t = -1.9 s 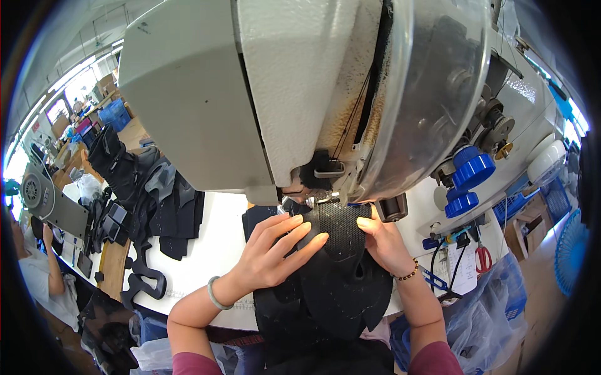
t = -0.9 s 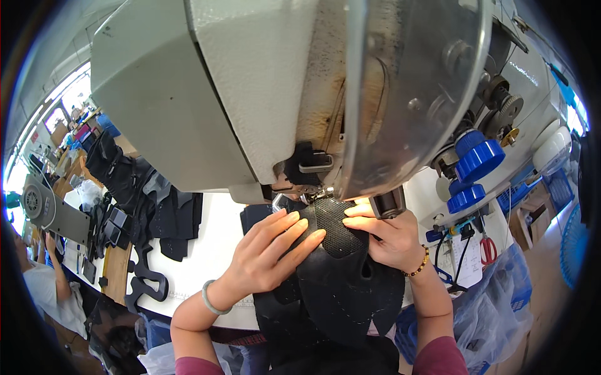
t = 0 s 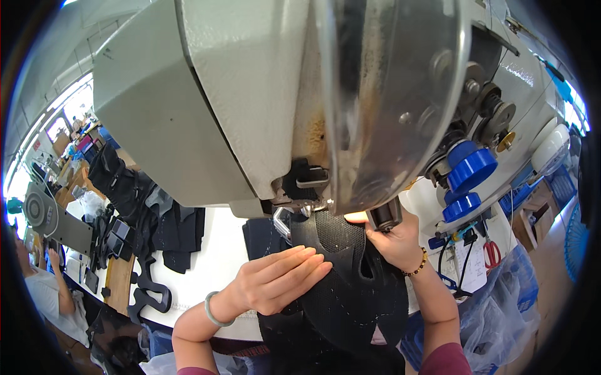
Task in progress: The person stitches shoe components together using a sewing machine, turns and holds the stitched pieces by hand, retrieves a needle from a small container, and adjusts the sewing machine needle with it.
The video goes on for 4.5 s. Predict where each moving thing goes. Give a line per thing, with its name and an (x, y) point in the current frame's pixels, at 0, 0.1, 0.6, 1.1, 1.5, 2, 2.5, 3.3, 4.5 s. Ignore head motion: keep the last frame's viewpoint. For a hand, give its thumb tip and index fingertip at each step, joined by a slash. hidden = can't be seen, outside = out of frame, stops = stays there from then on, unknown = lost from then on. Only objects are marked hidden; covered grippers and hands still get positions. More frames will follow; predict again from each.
black mesh shoe upper: (342, 274) (342, 272) (338, 265) (328, 265) (329, 275) (329, 277) (329, 271) (319, 276) (319, 279)
left hand: (304, 272)/(324, 264) (303, 268)/(323, 259) (302, 253)/(320, 243) (282, 249)/(306, 234) (314, 264)/(318, 237) (314, 260)/(313, 228) (298, 250)/(306, 226) (289, 230)/(291, 212) (305, 275)/(307, 241)
right hand: (364, 222)/(353, 213) (361, 221)/(354, 211) (360, 212)/(355, 204) (361, 210)/(361, 204) (366, 221)/(366, 218) (364, 216)/(367, 210) (369, 237)/(347, 228) (354, 244)/(348, 233) (353, 253)/(337, 226)

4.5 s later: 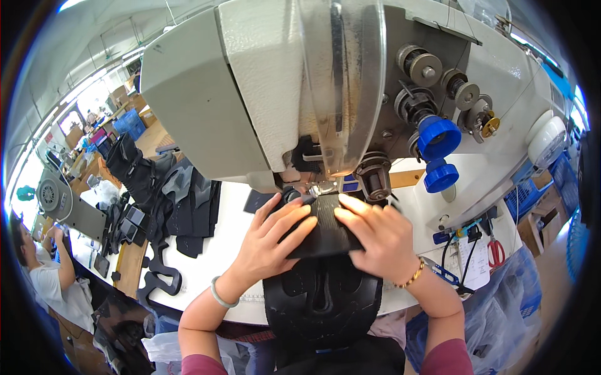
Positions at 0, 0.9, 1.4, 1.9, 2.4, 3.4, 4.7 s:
left hand: (311, 260)/(314, 225) (304, 243)/(314, 213) (311, 236)/(322, 220) (310, 229)/(320, 213) (320, 234)/(328, 214) (311, 230)/(323, 213) (304, 227)/(318, 212)
right hand: (357, 240)/(342, 212) (372, 227)/(349, 208) (378, 229)/(353, 213) (374, 225)/(358, 207) (367, 238)/(350, 221) (348, 227)/(341, 215) (341, 239)/(352, 252)

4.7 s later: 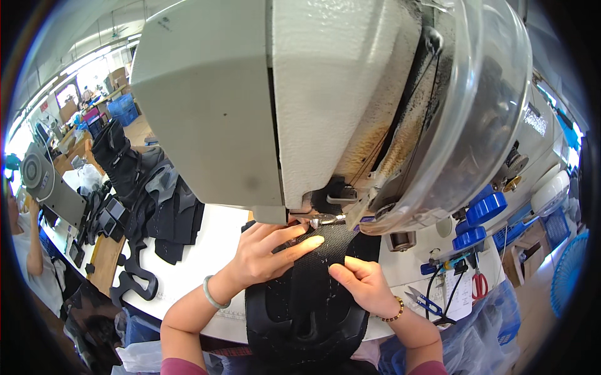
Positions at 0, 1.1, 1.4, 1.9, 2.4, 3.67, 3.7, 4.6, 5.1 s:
black mesh shoe upper: (310, 286) (345, 298) (326, 307) (315, 304) (321, 299) (322, 318) (323, 317) (343, 313) (340, 317)
left hand: (298, 251)/(316, 238) (256, 287)/(274, 265) (238, 285)/(253, 273) (248, 283)/(262, 260) (247, 281)/(265, 257) (243, 312)/(248, 297) (248, 310)/(253, 293) (293, 333)/(296, 316) (290, 339)/(292, 314)
right hand: (335, 267)/(345, 281) outside/(332, 374) outside (414, 301)/(416, 288) (427, 300)/(431, 289) (427, 299)/(437, 287) (424, 299)/(433, 288) (377, 324)/(387, 306) (383, 315)/(382, 303)

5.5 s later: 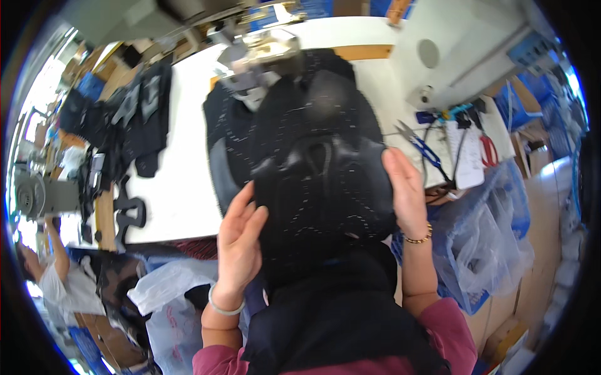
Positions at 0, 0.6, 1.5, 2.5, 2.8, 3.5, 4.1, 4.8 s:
black mesh shoe upper: (321, 169) (313, 175) (311, 175) (324, 171) (326, 169) (281, 175) (278, 181) (278, 181)
left hand: (262, 211)/(258, 180) (258, 212)/(253, 184) (258, 212)/(253, 185) (263, 211)/(262, 181) (265, 211)/(264, 181) (224, 129)/(236, 101) (155, 261)/(163, 257) (152, 248)/(169, 248)
right hand: (389, 154)/(374, 157) (389, 158)/(373, 163) (390, 160)/(375, 161) (393, 157)/(375, 156) (396, 157)/(379, 157) (329, 225)/(325, 216) (337, 224)/(333, 242) (530, 71)/(530, 66)

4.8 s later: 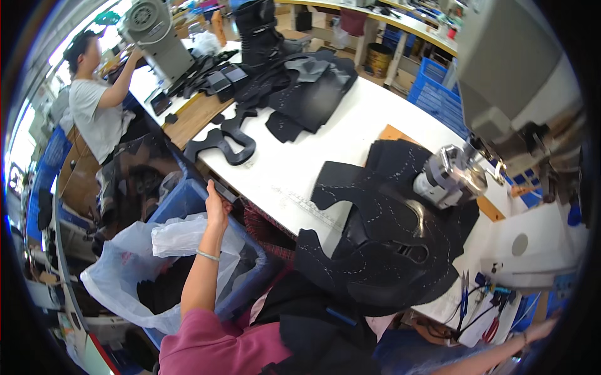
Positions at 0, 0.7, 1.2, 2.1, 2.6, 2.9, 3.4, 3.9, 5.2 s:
small black drawer: (224, 194) (221, 203) (214, 207) stops
small clear plastic box with blue label: hidden (227, 191) (212, 192) (211, 192) (270, 173) (268, 172) (266, 171) (283, 182) (282, 175)
left hand: (211, 179)/(225, 193) (193, 213)/(196, 211) (220, 199)/(209, 184) (217, 209)/(211, 179) (274, 190)/(263, 157) (296, 192)/(284, 168) (299, 193)/(269, 162) (303, 195)/(263, 162) (306, 203)/(259, 170)

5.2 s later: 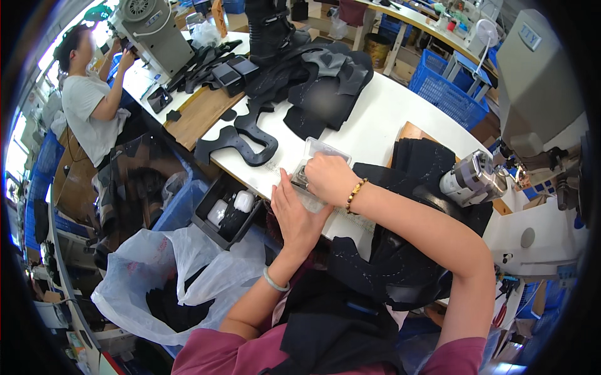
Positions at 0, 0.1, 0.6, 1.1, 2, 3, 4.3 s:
small clear plastic box with blue label: (310, 176) (318, 175) (338, 170) (343, 158) (370, 158) stops
small metal needle tool: hidden hidden (460, 210) (522, 192) (523, 192) (527, 199) hidden
left hand: (334, 205)/(284, 171) (338, 203)/(290, 170) (326, 189)/(302, 145) (324, 181)/(319, 163) (334, 191)/(343, 188) (447, 129)/(447, 133) (498, 151)/(498, 171)
right hand: (315, 183)/(320, 176) (318, 180)/(323, 175) (460, 231)/(466, 219) (519, 196)/(522, 192) (522, 210)/(525, 193) (528, 205)/(533, 195) (522, 213)/(525, 200)

